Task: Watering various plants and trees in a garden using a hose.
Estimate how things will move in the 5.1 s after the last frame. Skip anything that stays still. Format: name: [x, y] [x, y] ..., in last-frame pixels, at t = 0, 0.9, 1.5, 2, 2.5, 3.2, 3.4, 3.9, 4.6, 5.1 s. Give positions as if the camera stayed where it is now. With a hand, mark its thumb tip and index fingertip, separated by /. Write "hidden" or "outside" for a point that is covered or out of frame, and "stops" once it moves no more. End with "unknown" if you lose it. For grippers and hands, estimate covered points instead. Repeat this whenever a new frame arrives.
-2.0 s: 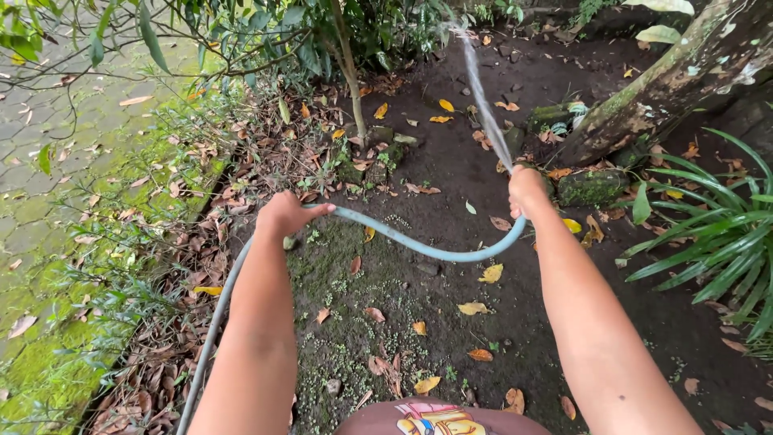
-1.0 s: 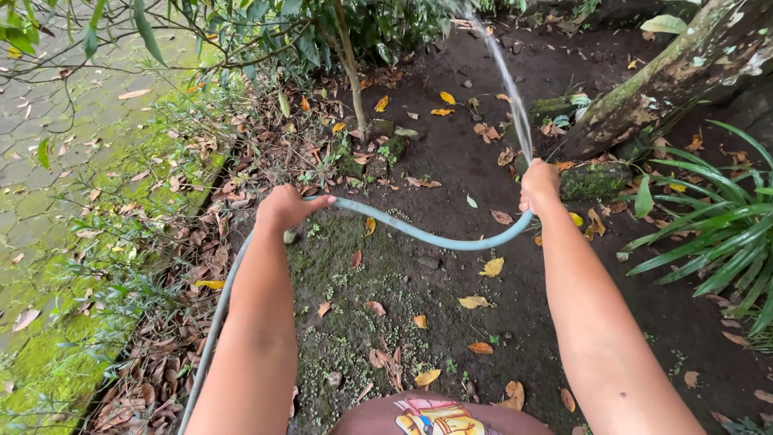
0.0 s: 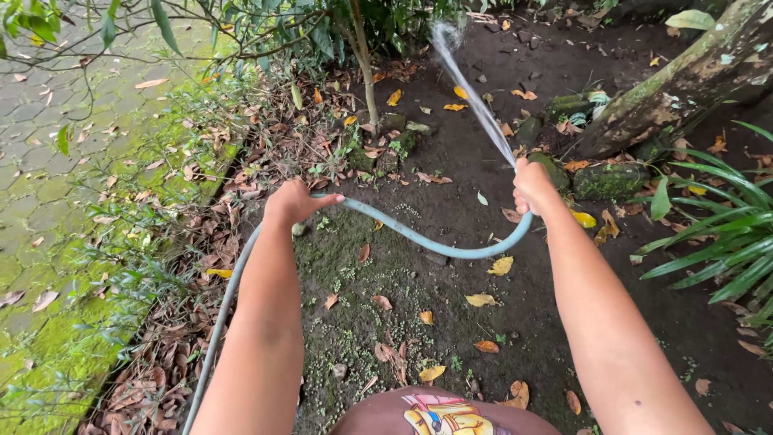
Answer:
right hand: [523, 163]/[523, 182] [537, 170]/[534, 184] [531, 160]/[527, 180] [536, 158]/[532, 176] [522, 156]/[517, 177] [526, 163]/[522, 184] [539, 168]/[532, 185] [524, 161]/[519, 181] [533, 163]/[528, 180] [521, 158]/[519, 178]

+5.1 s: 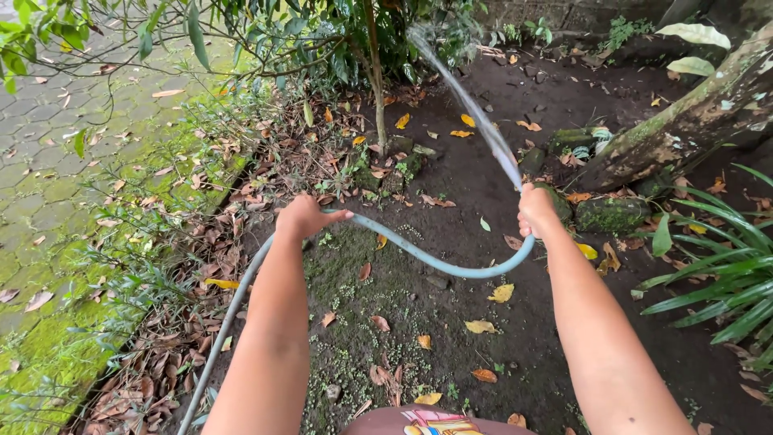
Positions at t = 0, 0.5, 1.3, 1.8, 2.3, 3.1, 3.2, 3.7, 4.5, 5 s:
light blue garden hose: [395, 238] [394, 240] [402, 256] [401, 298] [401, 297] [401, 294] [401, 293] [402, 291] [400, 287] [400, 285]
left hand: [350, 220]/[308, 227] [346, 218]/[306, 227] [360, 236]/[321, 243] [364, 278]/[326, 286] [361, 276]/[322, 285] [360, 272]/[321, 282] [360, 271]/[321, 280] stops
right hand: [529, 185]/[527, 204] [523, 190]/[522, 208] [533, 218]/[528, 238] [512, 255]/[512, 276] [516, 256]/[515, 277] [516, 252]/[515, 274] [516, 252]/[516, 273] [516, 247]/[516, 270] stops

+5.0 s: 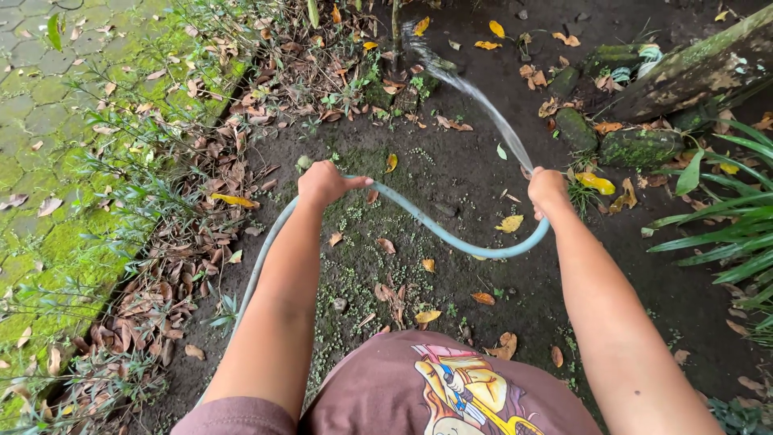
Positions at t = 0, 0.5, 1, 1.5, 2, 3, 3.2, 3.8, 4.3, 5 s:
light blue garden hose: [411, 208] [409, 209] [408, 207] [406, 207] [407, 207] [387, 142] [378, 117] [337, 57] [369, 52] [551, 90]
left hand: [370, 186]/[330, 193] [370, 186]/[330, 190] [369, 186]/[329, 191] [368, 187]/[329, 192] [368, 186]/[327, 192] [340, 117]/[294, 121] [326, 91]/[276, 101] [275, 31]/[216, 41] [302, 19]/[239, 26] [519, 18]/outside
right hand: [538, 169]/[534, 193] [538, 169]/[535, 192] [535, 169]/[533, 193] [536, 164]/[533, 188] [536, 167]/[534, 192] [538, 102]/[528, 131] [550, 60]/[536, 93] outside/[530, 15] outside/[574, 22] [741, 195]/[723, 212]

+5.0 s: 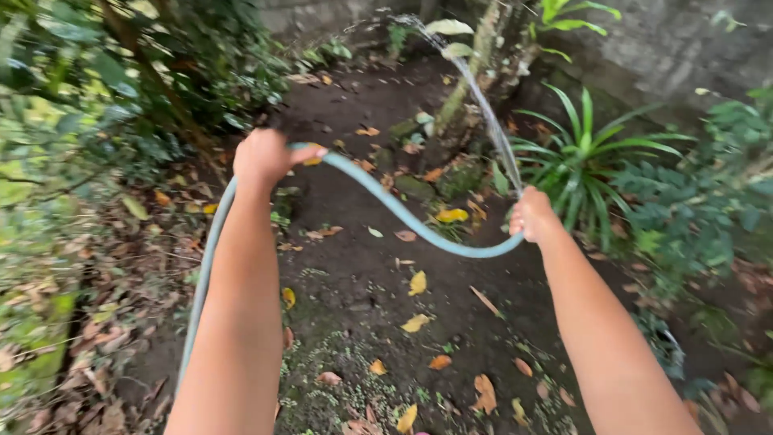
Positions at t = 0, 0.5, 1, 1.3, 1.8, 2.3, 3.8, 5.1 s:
light blue garden hose: [374, 188] [430, 244] [417, 255] [397, 257] [385, 249] [387, 253] [377, 206] [335, 136]
left hand: [322, 158]/[275, 161] [388, 216]/[352, 220] [367, 226]/[332, 230] [343, 231]/[308, 242] [323, 250]/[300, 245] [389, 168]/[378, 160] [398, 98]/[396, 111] [356, 142]/[353, 147]
right hand: [525, 190]/[524, 206] [583, 254]/[581, 266] [561, 249]/[559, 261] [540, 239]/[537, 252] [499, 187]/[490, 198] [423, 159]/[415, 171] [411, 139]/[404, 152] [407, 64]/[397, 70]

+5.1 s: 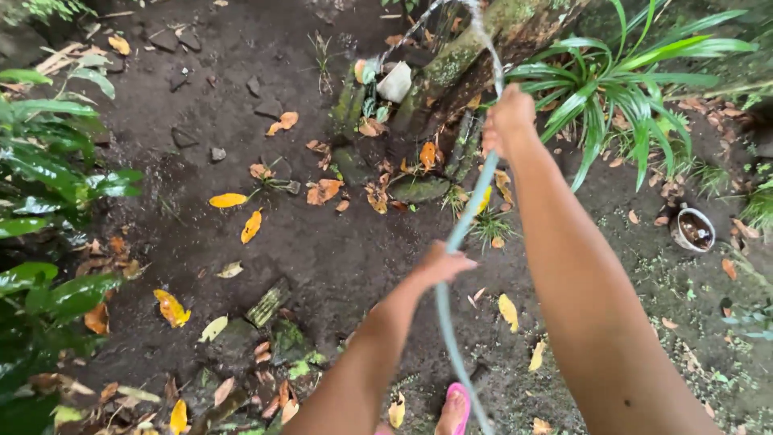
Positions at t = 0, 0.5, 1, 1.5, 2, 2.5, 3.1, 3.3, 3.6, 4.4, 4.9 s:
light blue garden hose: [442, 284] [369, 196] [375, 232] [375, 223] [383, 201] [384, 197] [386, 195] [387, 194] [389, 193] [394, 186] [399, 160]
left hand: [473, 267]/[459, 269] [347, 195]/[340, 198] [359, 242]/[343, 238] [358, 228]/[344, 221] [368, 207]/[352, 207] [365, 204]/[351, 201] [367, 201]/[351, 200] [370, 199]/[352, 198] [370, 199]/[355, 197] [374, 188]/[358, 185] [373, 160]/[375, 153]
right hand: [509, 90]/[497, 112] [466, 122]/[453, 137] [481, 153]/[473, 166] [486, 160]/[479, 178] [506, 171]/[502, 182] [504, 162]/[500, 177] [508, 161]/[501, 172] [510, 164]/[501, 174] [507, 165]/[501, 177] [522, 155]/[515, 169] [543, 124]/[532, 142]

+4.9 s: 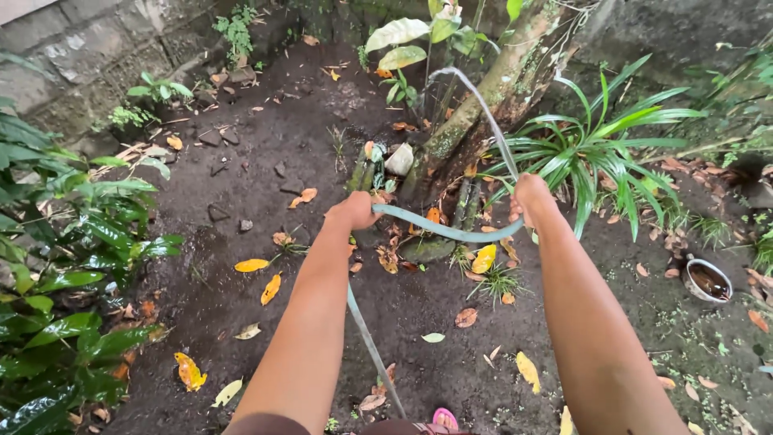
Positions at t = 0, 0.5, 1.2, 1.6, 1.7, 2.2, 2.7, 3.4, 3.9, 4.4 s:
light blue garden hose: [402, 214] [400, 219] [405, 225] [404, 229] [404, 230] [408, 229] [410, 234] [411, 244] [425, 290] [429, 295]
left hand: [379, 215]/[381, 209] [377, 221]/[368, 221] [380, 226]/[368, 226] [379, 230]/[369, 232] [380, 231]/[370, 231] [384, 230]/[376, 230] [388, 235]/[376, 233] [389, 262]/[376, 247] [567, 250]/[541, 254] [454, 187]/[435, 180]
right hand: [524, 177]/[517, 193] [520, 181]/[514, 197] [523, 181]/[514, 202] [521, 184]/[513, 207] [523, 184]/[515, 207] [527, 192]/[520, 208] [530, 191]/[521, 210] [526, 190]/[518, 208] [488, 191]/[488, 197] [510, 194]/[506, 196]

